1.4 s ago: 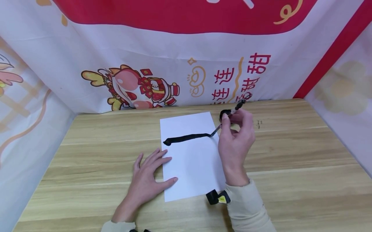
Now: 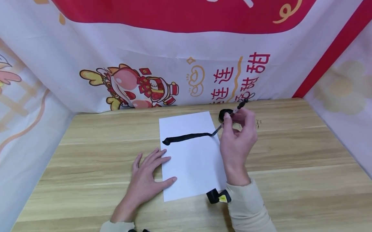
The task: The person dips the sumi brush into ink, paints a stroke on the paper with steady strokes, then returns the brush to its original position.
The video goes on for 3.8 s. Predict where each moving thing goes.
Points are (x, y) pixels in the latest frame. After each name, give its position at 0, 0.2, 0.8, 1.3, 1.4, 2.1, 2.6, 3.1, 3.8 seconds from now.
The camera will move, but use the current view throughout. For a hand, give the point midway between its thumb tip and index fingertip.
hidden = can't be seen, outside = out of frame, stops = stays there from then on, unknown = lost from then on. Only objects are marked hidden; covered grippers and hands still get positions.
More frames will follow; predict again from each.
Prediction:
sumi brush: (229, 118) (229, 118) (230, 118) (231, 118) (231, 118) (260, 101) (261, 101) (246, 132) (248, 144)
right hand: (228, 111) (228, 111) (228, 112) (229, 112) (231, 111) (257, 96) (258, 96) (244, 133) (240, 154)

